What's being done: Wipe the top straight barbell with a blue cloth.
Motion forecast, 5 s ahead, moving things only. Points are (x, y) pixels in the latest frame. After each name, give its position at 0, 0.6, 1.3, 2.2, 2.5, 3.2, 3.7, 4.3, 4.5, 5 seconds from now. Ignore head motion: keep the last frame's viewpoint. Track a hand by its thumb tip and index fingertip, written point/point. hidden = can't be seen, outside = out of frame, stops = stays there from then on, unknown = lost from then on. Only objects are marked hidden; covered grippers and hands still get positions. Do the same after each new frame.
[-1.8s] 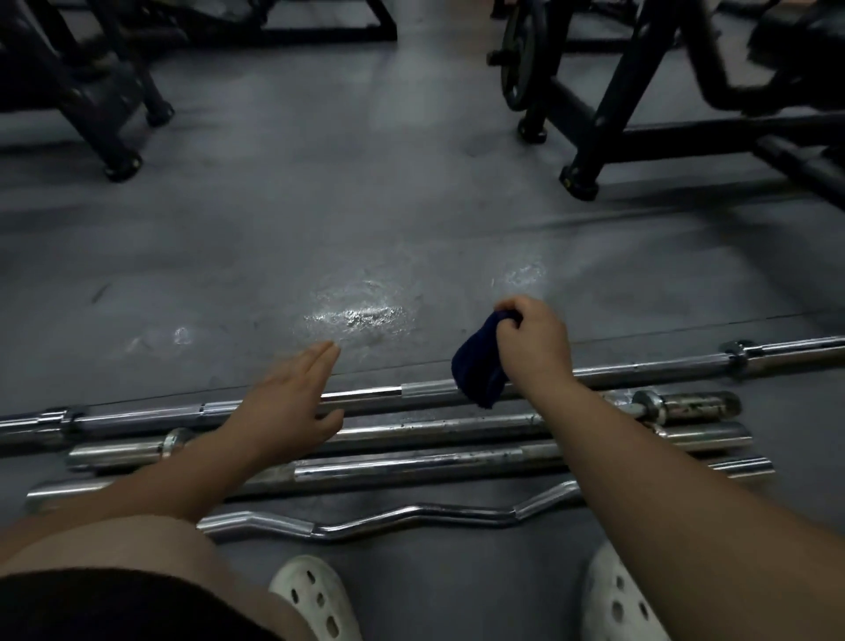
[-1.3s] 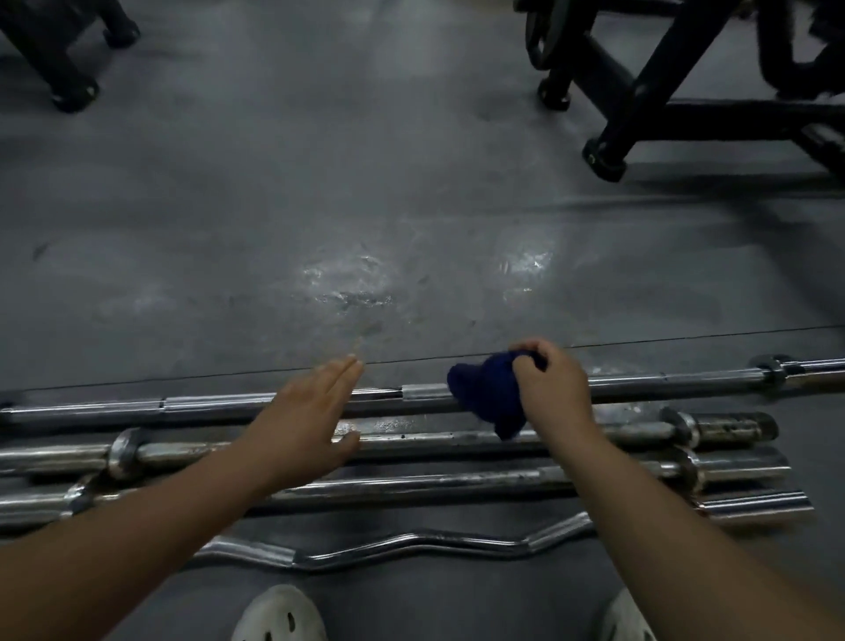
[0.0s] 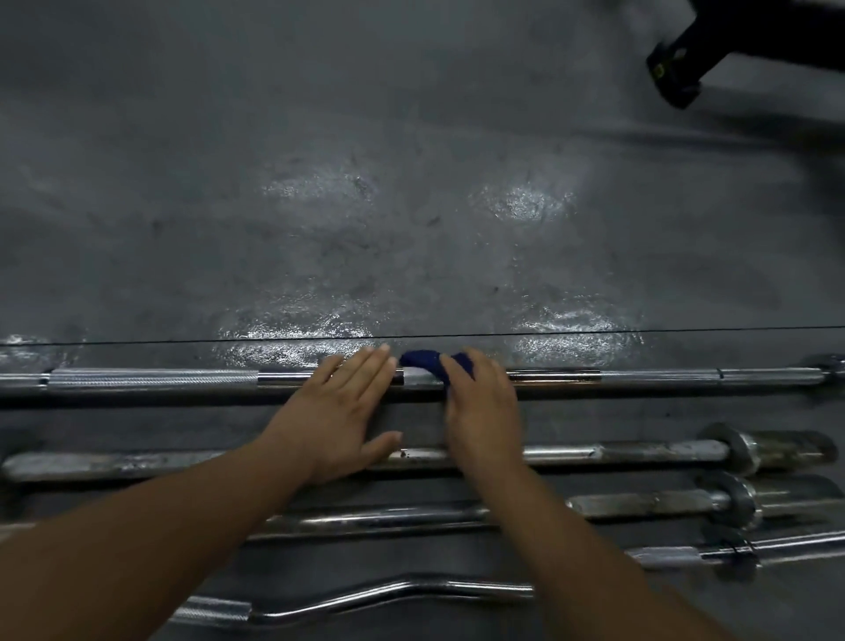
blue cloth: (436, 363) (481, 362) (402, 348) (482, 353) (427, 368) (462, 344) (453, 354) (444, 382) (414, 391) (449, 389)
long straight chrome barbell: (442, 379) (447, 365) (442, 353) (445, 356) (441, 357) (447, 356) (449, 362) (448, 400) stops
left hand: (404, 431)/(394, 352) (390, 433)/(377, 358) (341, 400)/(316, 341) (338, 405)/(316, 338) (339, 407)/(315, 342) (342, 408)/(317, 344) (340, 416)/(318, 354) (342, 452)/(321, 386) (340, 454)/(321, 386) (331, 470)/(316, 399)
right hand: (450, 390)/(446, 357) (502, 387)/(499, 352) (418, 370)/(408, 337) (517, 374)/(507, 332) (459, 377)/(451, 340) (429, 360)/(447, 339) (456, 358)/(446, 342) (443, 394)/(441, 385) (454, 405)/(449, 385) (466, 401)/(461, 386)

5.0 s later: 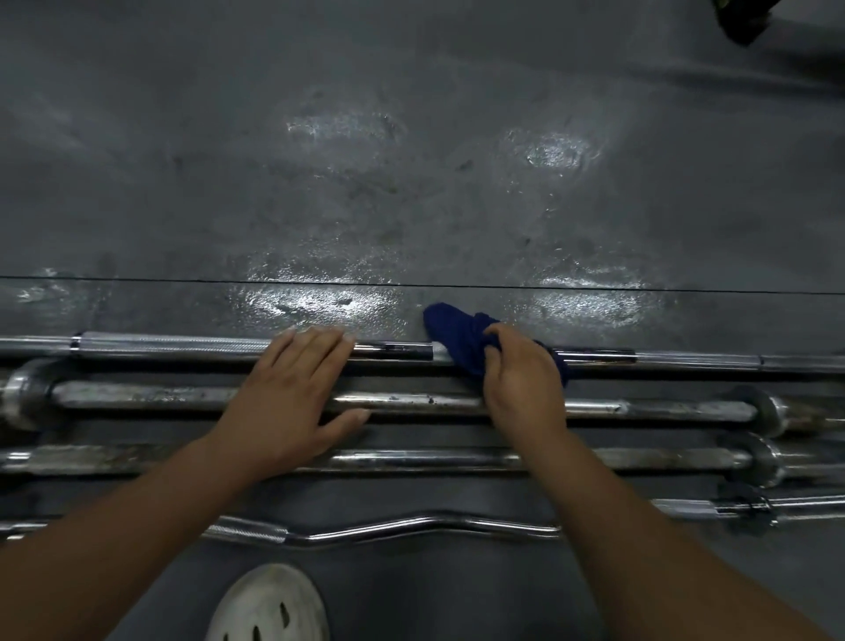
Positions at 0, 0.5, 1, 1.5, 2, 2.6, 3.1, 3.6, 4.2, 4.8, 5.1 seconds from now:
blue cloth: (478, 340) (439, 336) (381, 299) (324, 290) (383, 292) (341, 327) (338, 321) (343, 347) (415, 339) (418, 305) (326, 306)
long straight chrome barbell: (481, 354) (482, 345) (477, 307) (476, 306) (479, 310) (481, 341) (481, 343) (479, 356) (481, 347) (483, 319) (479, 317)
left hand: (363, 411)/(346, 343) (359, 389)/(338, 316) (326, 353)/(298, 285) (298, 347)/(263, 281) (299, 349)/(264, 282) (294, 369)/(260, 315) (291, 372)/(260, 323) (285, 384)/(255, 341) (290, 371)/(254, 303) (294, 352)/(258, 278) (296, 351)/(259, 282)
right hand: (495, 352)/(489, 337) (441, 343)/(436, 320) (334, 308)/(327, 280) (303, 315)/(312, 279) (368, 296)/(382, 296) (315, 344)/(320, 321) (308, 346)/(321, 326) (296, 372)/(286, 339) (378, 345)/(387, 314) (427, 326)/(430, 297) (322, 336)/(315, 291)

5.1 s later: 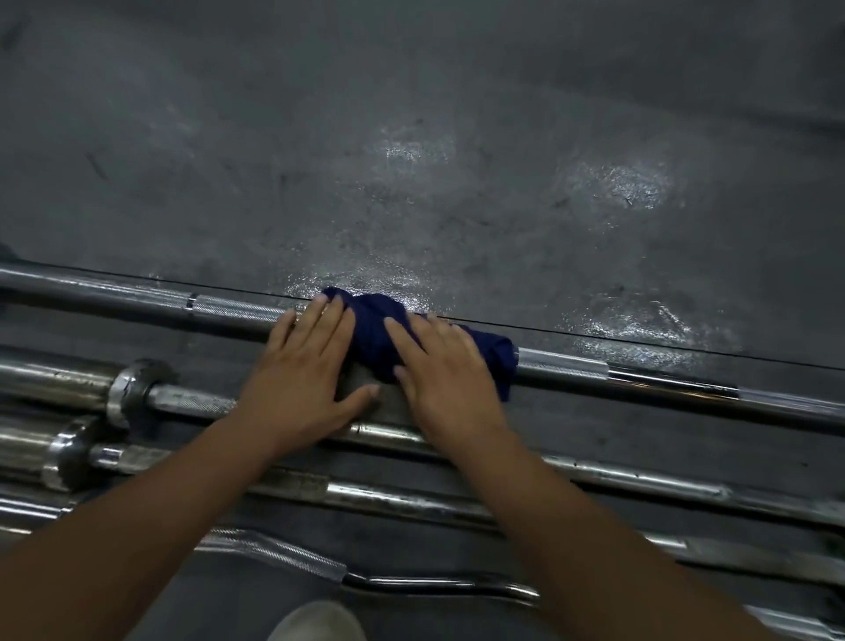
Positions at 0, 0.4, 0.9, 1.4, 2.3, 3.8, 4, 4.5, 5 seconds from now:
blue cloth: (409, 337) (480, 329) (482, 306) (495, 306) (537, 393) (418, 320) (418, 329) (279, 399) (246, 395)
long straight chrome barbell: (562, 365) (562, 342) (567, 326) (566, 325) (572, 367) stops
left hand: (378, 383)/(347, 306) (371, 377)/(343, 291) (374, 355)/(345, 274) (369, 344)/(347, 270) (312, 461)/(274, 346) (135, 370)/(140, 260) (154, 356)/(173, 255) outside outside
right hand: (401, 367)/(400, 320) (476, 333)/(471, 309) (480, 309)/(484, 284) (493, 340)/(493, 296) (584, 379)/(542, 351) (456, 308)/(428, 269) (459, 327)/(440, 282) (355, 362)/(292, 275) (320, 357)/(241, 288)

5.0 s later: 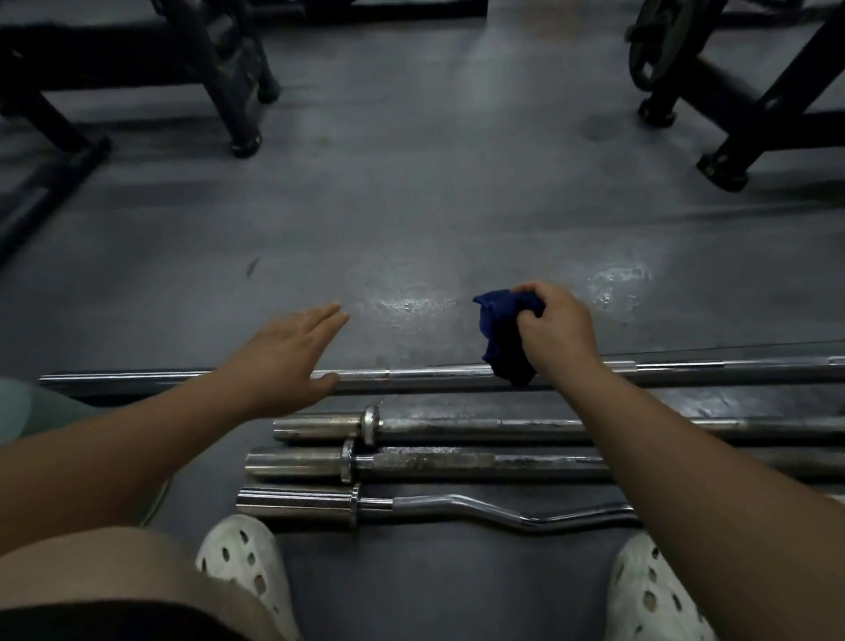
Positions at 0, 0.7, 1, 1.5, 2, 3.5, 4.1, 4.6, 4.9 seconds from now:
blue cloth: (507, 333) (473, 359) (460, 358) (436, 357) (450, 347) (472, 356) (414, 368) (450, 379) (458, 384)
long straight chrome barbell: (607, 370) (607, 370) (611, 371) (604, 361) (603, 349) (616, 369) (609, 374) (623, 390) (624, 397)
left hand: (340, 375)/(345, 307) (368, 396)/(370, 364) (373, 402)/(367, 372) (373, 387)/(368, 352) (376, 368)/(374, 337) (374, 389)/(370, 363) (371, 407)/(367, 380) (370, 413)/(372, 377) (364, 423)/(367, 389)
right hand: (529, 314)/(508, 296) (489, 354)/(483, 338) (441, 374)/(442, 363) (414, 372)/(422, 357) (418, 358)/(423, 340) (469, 365)/(472, 363) (405, 383)/(403, 371) (458, 378)/(462, 380) (465, 386)/(470, 390)

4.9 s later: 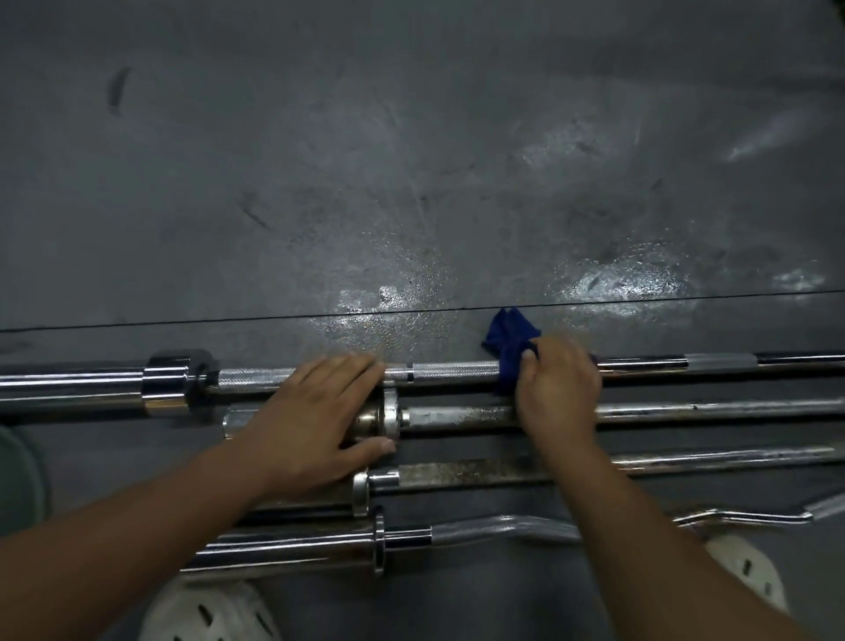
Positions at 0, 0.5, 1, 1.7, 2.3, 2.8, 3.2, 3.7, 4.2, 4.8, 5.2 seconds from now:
blue cloth: (515, 346) (517, 350) (516, 330) (441, 306) (469, 295) (537, 301) (488, 304) (516, 303) (593, 306) (498, 308) (448, 307)
long straight chrome barbell: (720, 362) (719, 361) (712, 317) (710, 298) (708, 304) (709, 304) (711, 306) (714, 304) (712, 305) (708, 305) (691, 307)
left hand: (392, 440)/(380, 360) (394, 443)/(383, 350) (396, 402)/(380, 321) (400, 382)/(376, 311) (388, 375)/(379, 291) (390, 377)/(376, 304) (391, 378)/(374, 305) (391, 378)/(371, 310) (390, 382)/(370, 316) (394, 377)/(376, 298) (388, 380)/(376, 296)
right hand: (532, 355)/(531, 355) (497, 373)/(503, 351) (484, 295)/(476, 300) (434, 317)/(425, 297) (506, 319)/(503, 291) (557, 313)/(558, 299) (538, 321)/(516, 299) (558, 319)/(546, 302) (556, 333)/(555, 300) (531, 342)/(518, 290) (481, 340)/(464, 288)

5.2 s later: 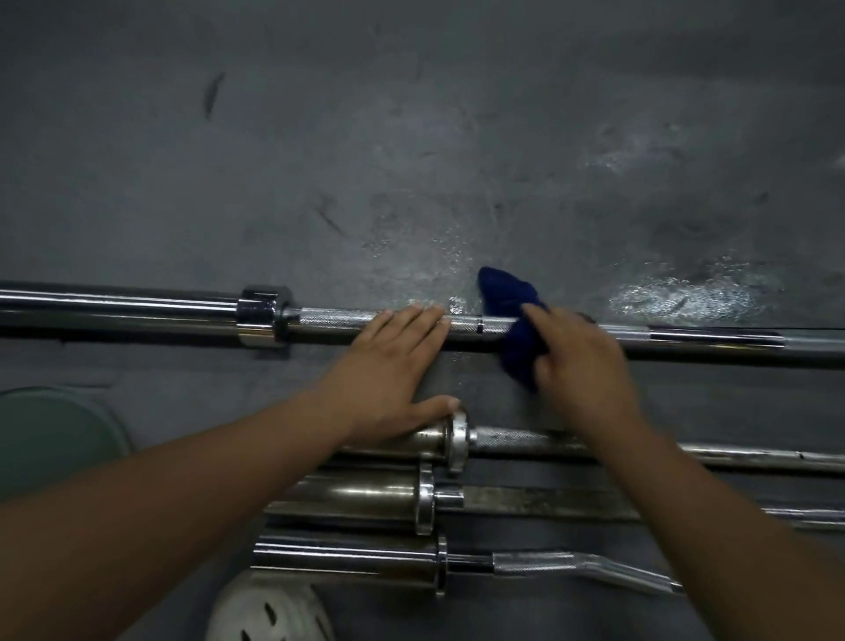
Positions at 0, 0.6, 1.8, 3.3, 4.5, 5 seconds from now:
blue cloth: (520, 324) (529, 335) (783, 585) (420, 348) (438, 279) (414, 290)
long straight chrome barbell: (812, 345) outside outside (789, 372) (785, 300) (782, 301)
left hand: (459, 398)/(449, 309) (440, 434)/(433, 339) outside/(203, 444) (309, 428)/(310, 350) (290, 353)/(290, 280) (291, 352)/(293, 280)
right hand: (555, 361)/(539, 305) (569, 379)/(537, 335) outside (427, 375)/(416, 324) (470, 318)/(465, 282) (440, 293)/(434, 286)

